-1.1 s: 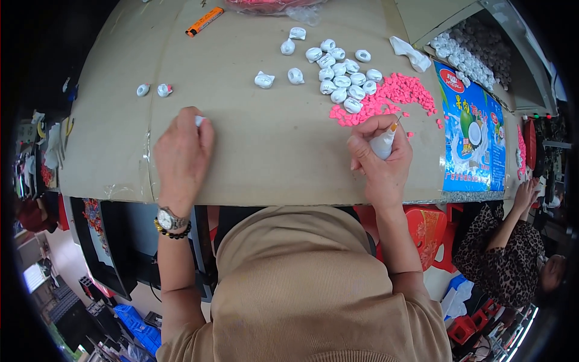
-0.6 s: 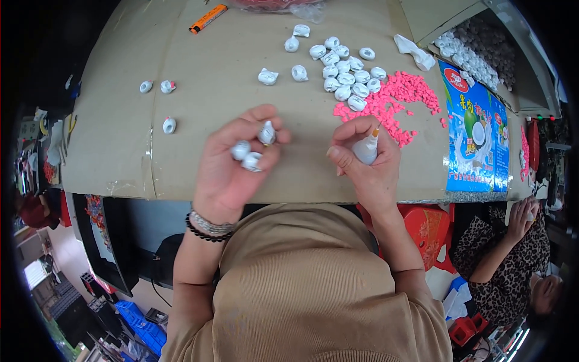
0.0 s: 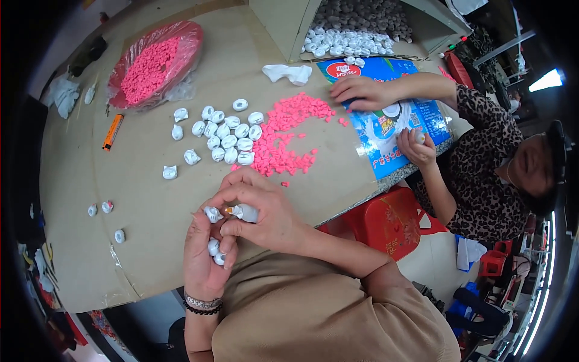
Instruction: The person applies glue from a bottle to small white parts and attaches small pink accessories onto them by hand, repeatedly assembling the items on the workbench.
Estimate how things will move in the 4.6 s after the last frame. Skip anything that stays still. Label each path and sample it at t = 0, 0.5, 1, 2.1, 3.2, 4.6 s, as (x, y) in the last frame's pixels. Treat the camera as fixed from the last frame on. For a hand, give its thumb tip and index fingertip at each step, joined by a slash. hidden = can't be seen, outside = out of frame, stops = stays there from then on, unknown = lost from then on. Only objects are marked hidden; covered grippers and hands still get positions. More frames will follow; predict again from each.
small glue bottle with orange nozzle: (244, 213) (246, 216) (242, 219) (230, 221) stops
left hand: (195, 212)/(219, 201) (206, 214)/(227, 200) (204, 216)/(226, 205) (198, 223)/(216, 205) stops
right hand: (228, 224)/(219, 205) (227, 225)/(215, 212) (225, 229)/(212, 216) (219, 232)/(204, 219) stops

